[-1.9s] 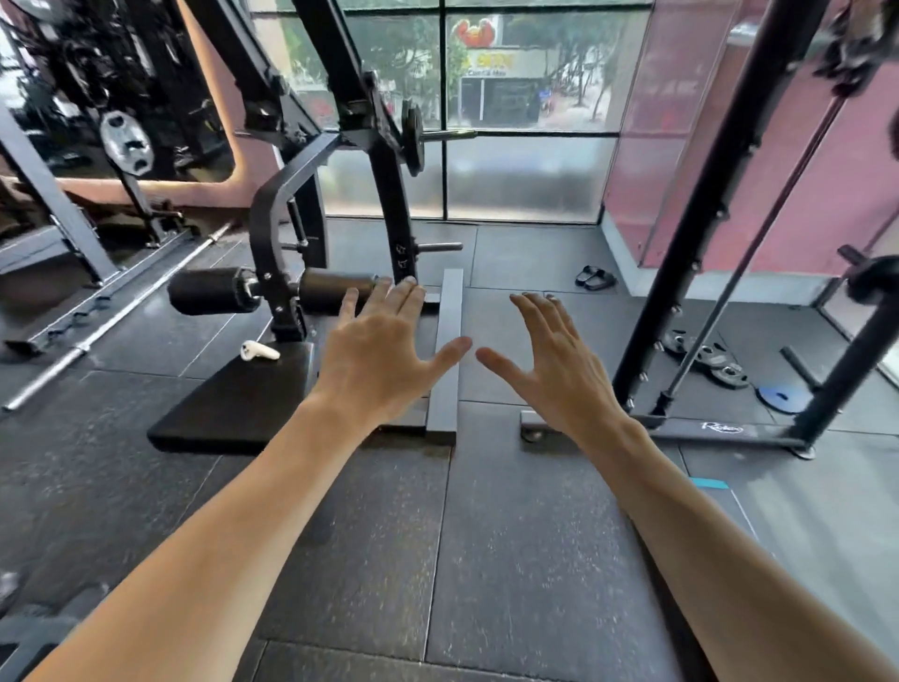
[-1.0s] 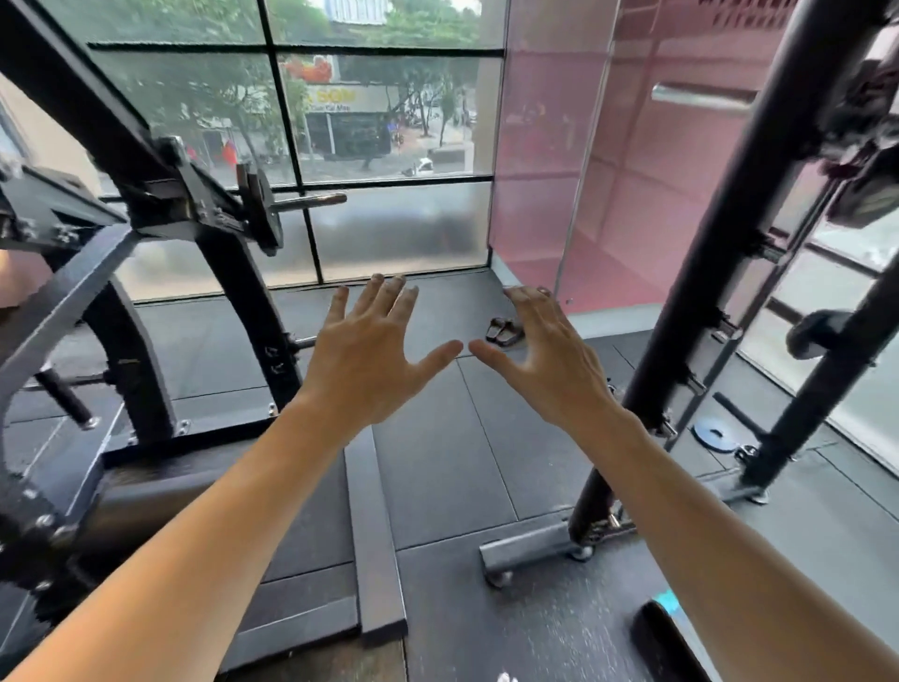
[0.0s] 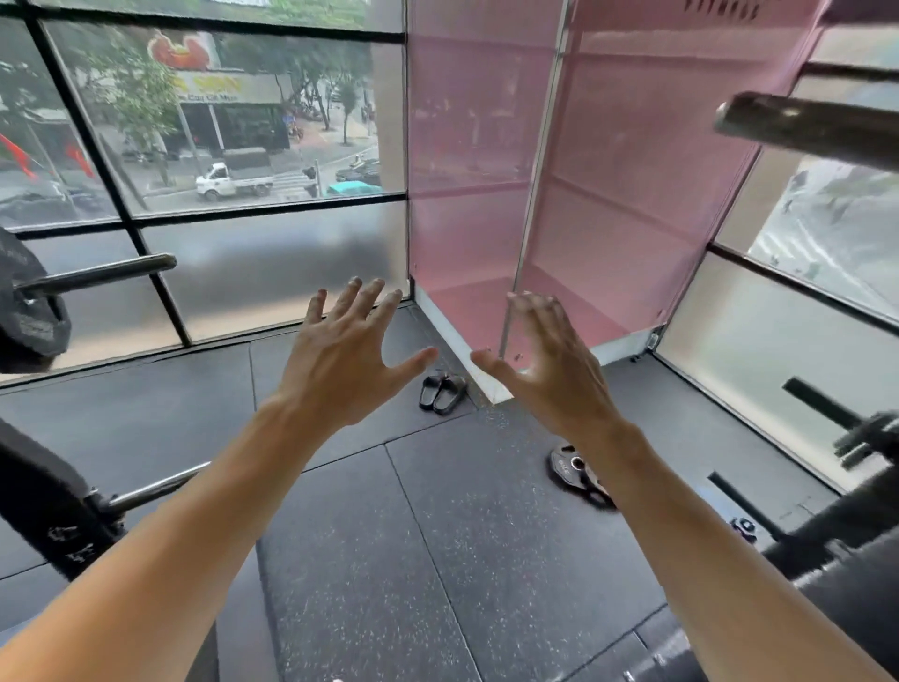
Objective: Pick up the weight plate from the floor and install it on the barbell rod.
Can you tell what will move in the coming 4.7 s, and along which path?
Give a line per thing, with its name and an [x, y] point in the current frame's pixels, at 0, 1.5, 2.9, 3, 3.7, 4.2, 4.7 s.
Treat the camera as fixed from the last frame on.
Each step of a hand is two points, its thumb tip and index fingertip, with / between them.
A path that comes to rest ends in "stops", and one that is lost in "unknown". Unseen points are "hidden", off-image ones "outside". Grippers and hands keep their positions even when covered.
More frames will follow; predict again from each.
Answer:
black 5 kg weight plate: [601, 480] [601, 480] [601, 480] [601, 480] [610, 475] [651, 417] [693, 327]
left hand: [432, 342]/[394, 281] [558, 228]/[556, 226] [620, 441]/[621, 437] [615, 451]/[618, 446] [612, 469]/[632, 457] [654, 411]/[669, 396] [696, 322]/[714, 303]
right hand: [475, 344]/[511, 287] [569, 235]/[602, 242] [626, 448]/[644, 469] [622, 456]/[640, 477] [615, 472]/[644, 489] [658, 417]/[698, 423] [698, 331]/[752, 327]

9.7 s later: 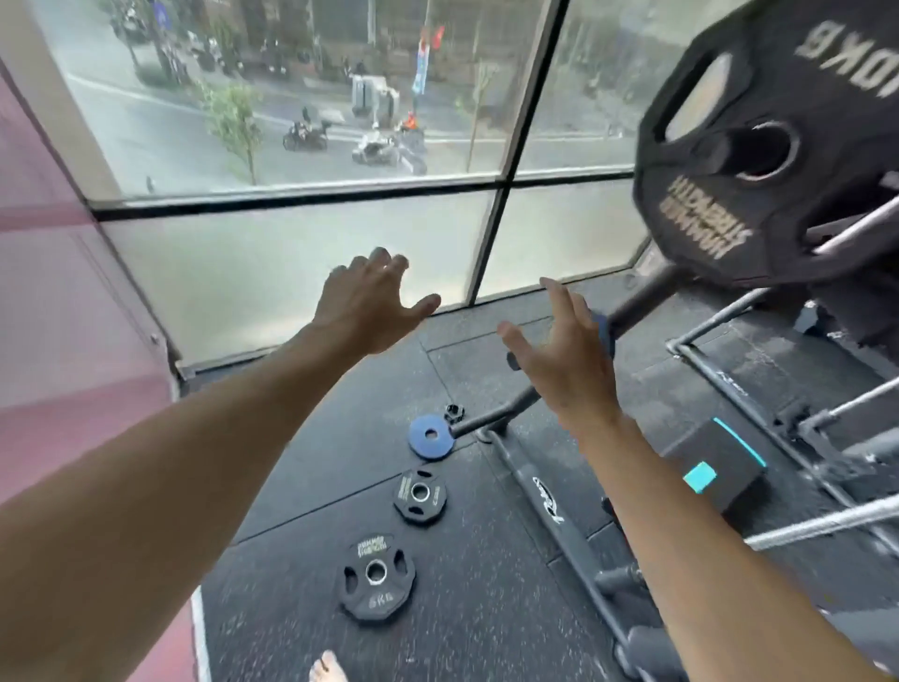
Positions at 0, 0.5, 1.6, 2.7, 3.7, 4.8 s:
black 5 kg weight plate: [377, 574] [377, 574] [375, 572] [414, 402] hidden hidden
left hand: [436, 296]/[400, 270] [366, 452]/[340, 442] [372, 576]/[338, 560] [410, 395]/[375, 344] unknown
right hand: [504, 320]/[541, 277] [392, 438]/[415, 414] [380, 567]/[401, 534] [424, 394]/[478, 348] unknown

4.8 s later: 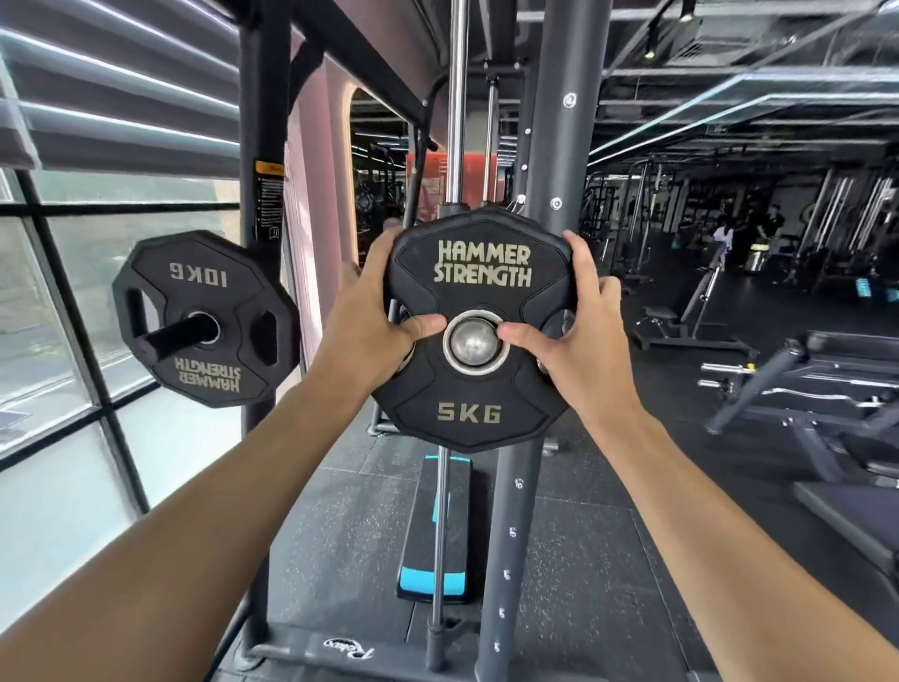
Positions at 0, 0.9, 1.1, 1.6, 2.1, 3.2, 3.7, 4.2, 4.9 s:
black 5 kg weight plate: [475, 335] [479, 301] [479, 298] [484, 286] [489, 286] [471, 300] hidden hidden hidden
left hand: [438, 317]/[408, 226] [445, 331]/[448, 212] [446, 318]/[461, 206] [447, 295]/[494, 206] [453, 278]/[509, 207] [254, 468]/[218, 408] [26, 557]/outside outside outside
right hand: [497, 327]/[569, 227] [503, 341]/[536, 219] [503, 333]/[546, 224] [501, 319]/[560, 241] [503, 317]/[569, 248] [306, 433]/[348, 392] [104, 519]/[150, 471] outside/[46, 560] outside

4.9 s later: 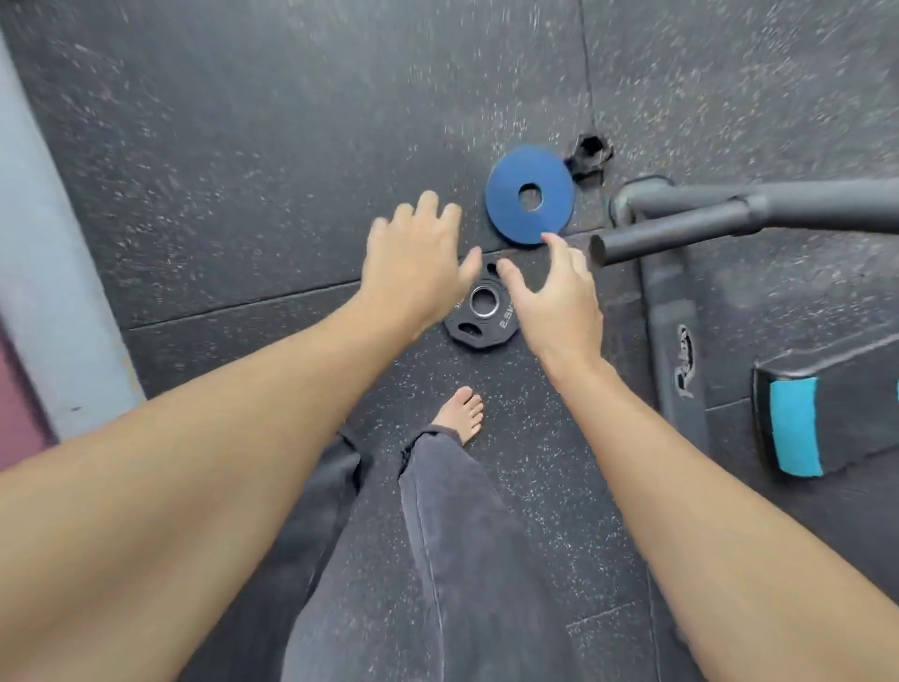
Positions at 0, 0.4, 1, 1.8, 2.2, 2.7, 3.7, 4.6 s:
black 2.5 kg weight plate: [483, 302] [483, 302] [478, 300] [487, 170] hidden hidden hidden hidden
left hand: [471, 250]/[438, 229] [448, 280]/[431, 264] [438, 298]/[411, 270] [479, 122]/[400, 87] unknown
right hand: [501, 258]/[542, 234] [483, 286]/[512, 260] [483, 297]/[488, 252] [515, 146]/[598, 97] unknown

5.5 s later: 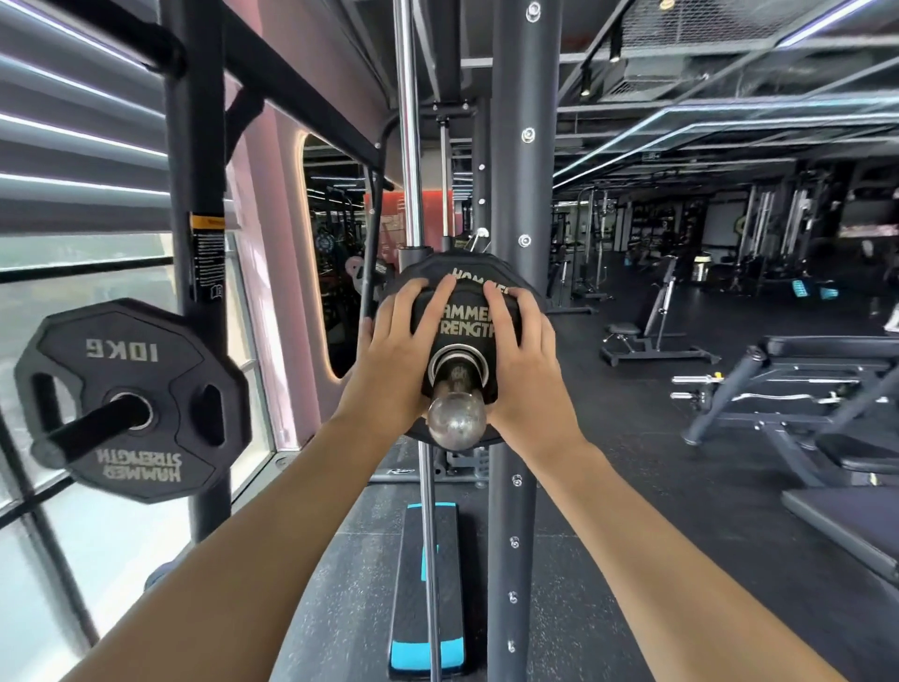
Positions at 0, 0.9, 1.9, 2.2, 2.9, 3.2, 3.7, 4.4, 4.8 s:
left hand: [435, 381]/[444, 276] [445, 261]/[433, 251] [395, 290]/[413, 276] [407, 284]/[413, 268] [452, 243]/[453, 257] [464, 260]/[456, 270] [442, 268]/[437, 275] [432, 297]/[436, 250] [431, 294]/[436, 249]
right hand: [462, 398]/[493, 286] [467, 290]/[500, 265] [507, 268]/[494, 258] [506, 272]/[495, 260] [500, 254]/[500, 264] [508, 244]/[502, 268] [490, 240]/[491, 256] [472, 300]/[485, 238] [468, 297]/[479, 246]

